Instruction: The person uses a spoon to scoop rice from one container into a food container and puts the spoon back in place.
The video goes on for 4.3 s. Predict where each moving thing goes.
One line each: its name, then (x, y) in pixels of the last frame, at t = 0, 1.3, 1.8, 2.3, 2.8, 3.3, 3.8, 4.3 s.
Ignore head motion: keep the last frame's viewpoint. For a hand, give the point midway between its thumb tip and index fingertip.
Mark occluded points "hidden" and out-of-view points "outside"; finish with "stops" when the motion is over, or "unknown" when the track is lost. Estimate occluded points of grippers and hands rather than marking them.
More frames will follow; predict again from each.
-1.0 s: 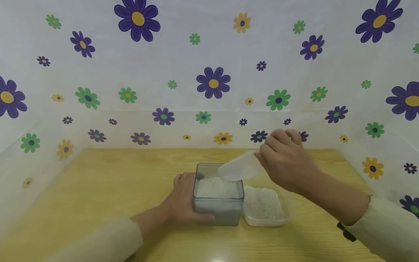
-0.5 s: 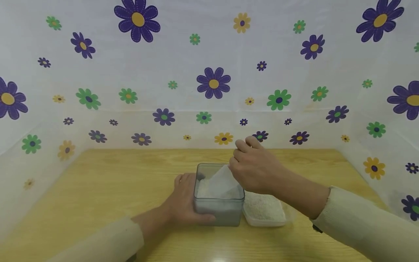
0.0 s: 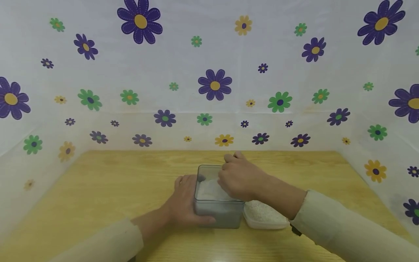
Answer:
translucent plastic scoop: (216, 189) (218, 187) (223, 182) (230, 174) (247, 168) (258, 172) (272, 178) (279, 193)
right hand: (217, 180) (223, 177) (232, 171) (240, 165) (258, 161) (268, 167) (280, 174) (282, 179)

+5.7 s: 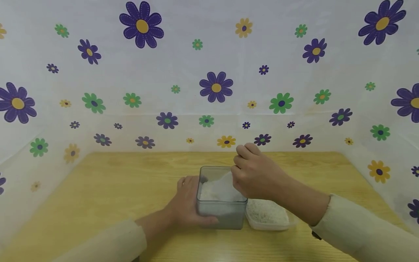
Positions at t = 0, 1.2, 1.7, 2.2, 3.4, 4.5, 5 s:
translucent plastic scoop: (224, 186) (220, 187) (223, 186) (227, 182) (278, 175) (298, 179) (261, 160)
right hand: (232, 170) (229, 181) (233, 179) (240, 174) (286, 170) (303, 168) (272, 151)

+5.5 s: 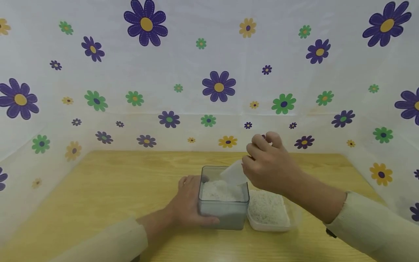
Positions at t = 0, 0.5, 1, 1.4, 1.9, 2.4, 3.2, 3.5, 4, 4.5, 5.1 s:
translucent plastic scoop: (234, 172) (224, 186) (223, 187) (222, 188) (221, 187) (222, 185) (237, 169) (252, 166) (281, 174) (277, 205) (280, 198)
right hand: (243, 160) (230, 171) (228, 173) (225, 176) (226, 177) (230, 176) (248, 163) (262, 161) (288, 170) (281, 192) (279, 181)

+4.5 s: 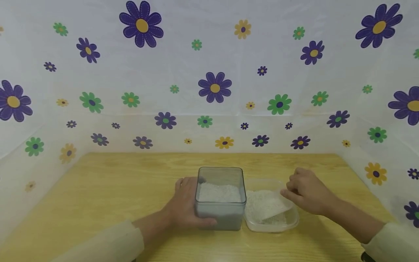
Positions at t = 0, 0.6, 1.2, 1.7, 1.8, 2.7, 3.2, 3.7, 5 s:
translucent plastic scoop: (274, 205) (276, 198) (257, 161) (222, 181) (219, 184) (213, 190) stops
right hand: (278, 191) (275, 180) (267, 154) (231, 165) (228, 166) (215, 175) (215, 177) (214, 178) (227, 176)

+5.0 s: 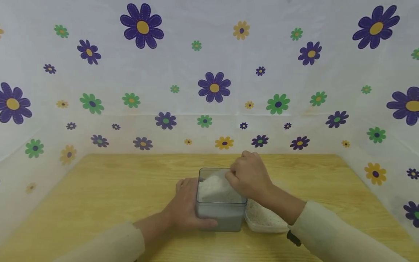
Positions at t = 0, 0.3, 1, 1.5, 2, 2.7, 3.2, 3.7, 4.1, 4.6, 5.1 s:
translucent plastic scoop: (219, 187) (221, 184) (231, 173) (261, 168) (294, 179) (305, 182) (306, 192) (301, 178) (272, 162) (234, 174) (217, 186)
right hand: (229, 173) (232, 176) (244, 169) (272, 164) (301, 175) (312, 176) (311, 182) (308, 170) (284, 158) (240, 162) (220, 175)

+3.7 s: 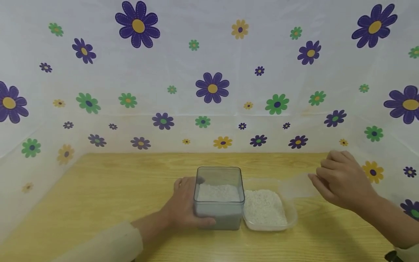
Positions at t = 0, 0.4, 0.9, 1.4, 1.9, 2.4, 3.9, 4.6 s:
translucent plastic scoop: (299, 186) (268, 168) (228, 179) (211, 190) (213, 192) (212, 191) (215, 189) (216, 186)
right hand: (306, 179) (280, 165) (235, 167) (214, 179) (214, 182) (215, 182) (220, 178) (223, 177)

